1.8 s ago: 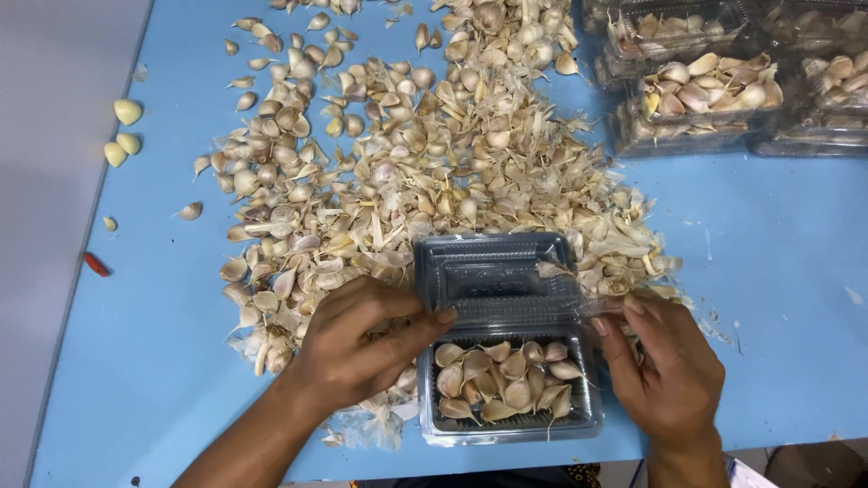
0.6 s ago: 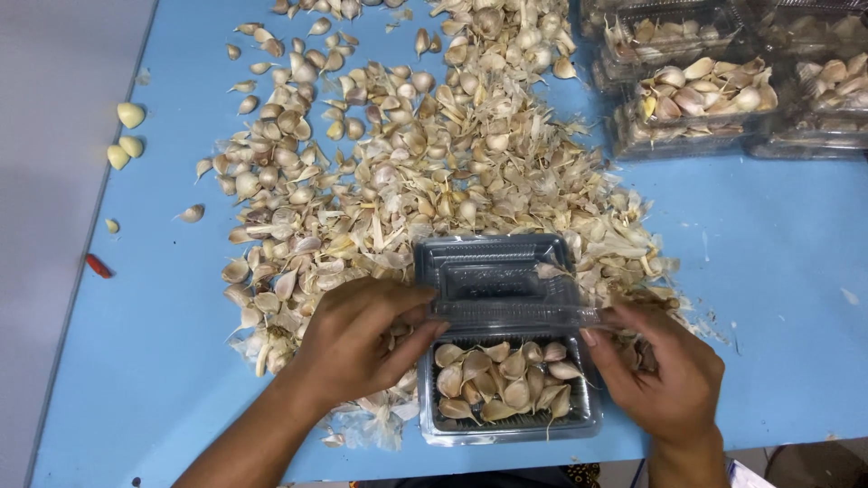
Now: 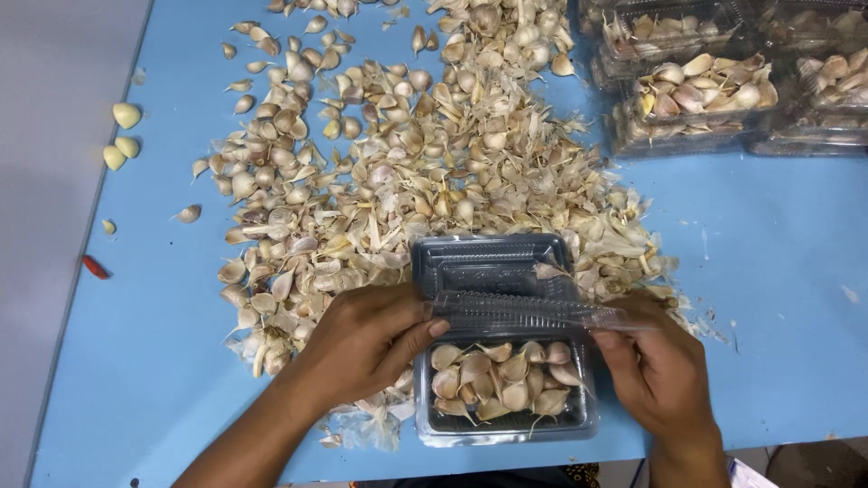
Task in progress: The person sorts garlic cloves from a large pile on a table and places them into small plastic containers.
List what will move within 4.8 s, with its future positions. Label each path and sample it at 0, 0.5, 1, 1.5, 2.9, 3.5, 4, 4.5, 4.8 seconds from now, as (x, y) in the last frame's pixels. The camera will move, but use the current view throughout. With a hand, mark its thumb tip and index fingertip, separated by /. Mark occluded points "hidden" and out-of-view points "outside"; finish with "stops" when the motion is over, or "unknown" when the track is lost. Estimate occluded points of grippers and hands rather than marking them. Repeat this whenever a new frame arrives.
clear clamshell container filled with garlic: (507, 361) (499, 333) (515, 309) (512, 317) hidden (819, 251) (844, 240) stops
left hand: (440, 327)/(437, 322) (423, 291)/(417, 310) (442, 352)/(465, 275) (441, 357)/(470, 283) (451, 380)/(476, 288) (454, 381)/(480, 291) (453, 384)/(479, 295) (453, 391)/(482, 299) (454, 397)/(484, 303)
right hand: (605, 330)/(595, 316) (585, 355)/(585, 365) (618, 336)/(619, 350) (622, 344)/(585, 293) unknown

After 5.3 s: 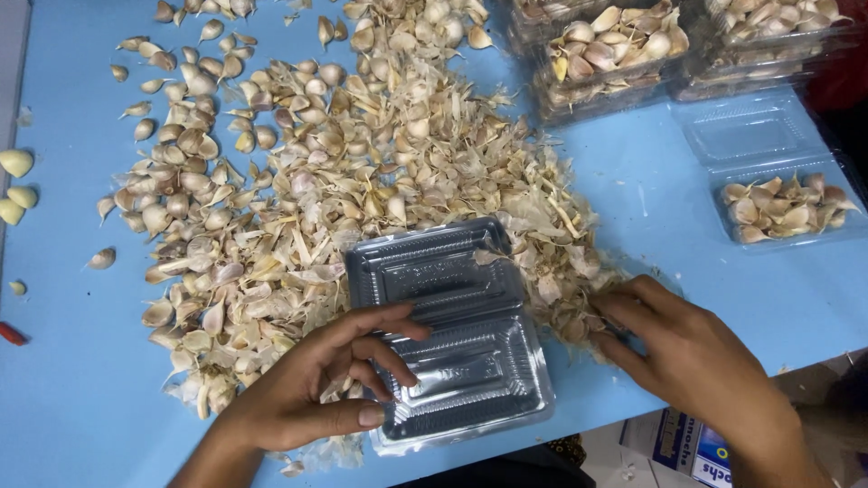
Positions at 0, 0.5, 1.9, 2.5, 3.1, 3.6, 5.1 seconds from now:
pinkish unpeeled garlic clove: hidden hidden (384, 341) (458, 314) (455, 378) stops
left hand: (385, 410)/(408, 305) (387, 415)/(410, 309) (403, 358)/(404, 322) (382, 345)/(390, 330) (418, 389)/(426, 383) (445, 485)/(461, 395) (437, 467)/(441, 397)
right hand: (598, 340)/(588, 307) (598, 332)/(582, 304) (412, 349)/(393, 327) (452, 335)/(446, 305) (500, 339)/(487, 324) (567, 369)/(549, 338) (574, 292)/(580, 266)

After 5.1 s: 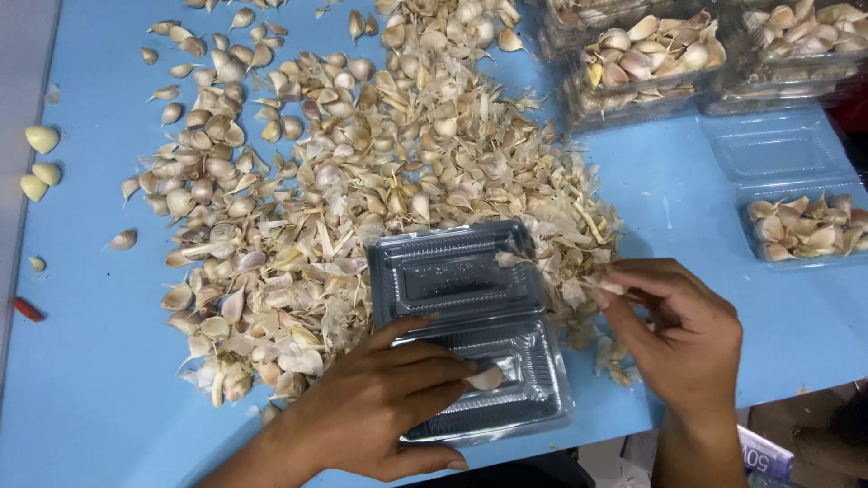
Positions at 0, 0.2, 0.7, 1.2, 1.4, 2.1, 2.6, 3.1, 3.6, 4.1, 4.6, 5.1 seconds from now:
slender tan garlic clove: hidden hidden hidden hidden hidden hidden hidden (638, 307) (634, 311) (465, 359) (451, 369) (451, 388)
pale papery garlic piece: (609, 286) (624, 278) (619, 277) (631, 279) (610, 296) (600, 307) hidden hidden hidden hidden hidden hidden
left hand: (464, 464)/(465, 395) (463, 460)/(464, 393) (463, 456)/(461, 394) (462, 456)/(462, 394) (462, 455)/(465, 393) (463, 461)/(470, 404) (460, 458)/(474, 397) (464, 459)/(474, 397) (464, 458)/(475, 397) (450, 404)/(455, 371) (443, 384)/(449, 360) (433, 372)/(442, 356)
right hand: (602, 297)/(611, 271) (609, 289)/(612, 272) (615, 287)/(625, 271) (617, 291)/(636, 269) (598, 319)/(611, 297) (614, 335)/(602, 316) (627, 317)/(623, 290) (641, 317)/(642, 300) (620, 324)/(636, 299) (472, 377)/(476, 351) (460, 382)/(452, 357) (539, 307)/(533, 290)

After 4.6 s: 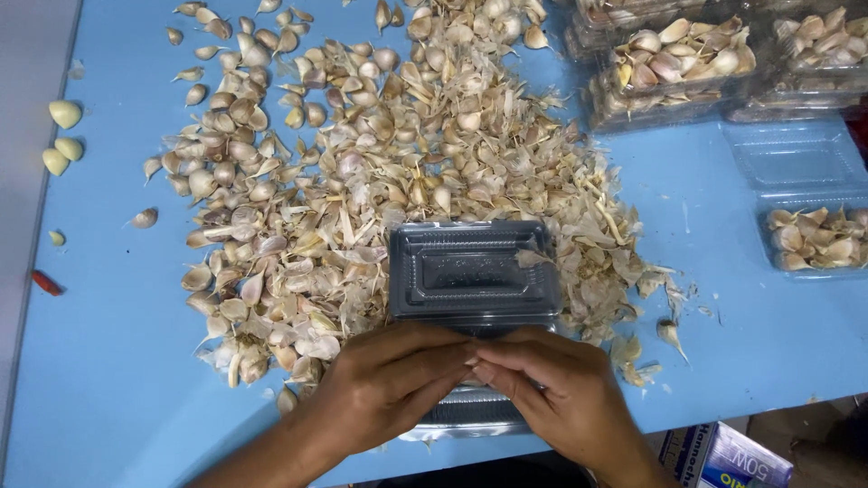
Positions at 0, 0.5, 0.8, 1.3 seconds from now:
slender tan garlic clove: (472, 362) (472, 380) stops
small pink garlic clove with pointed tail: (529, 258) (529, 258) (528, 256) (561, 269)
right hand: (480, 376)/(473, 351) (560, 306)/(554, 288) (556, 291)/(526, 256) (570, 287)/(562, 269)

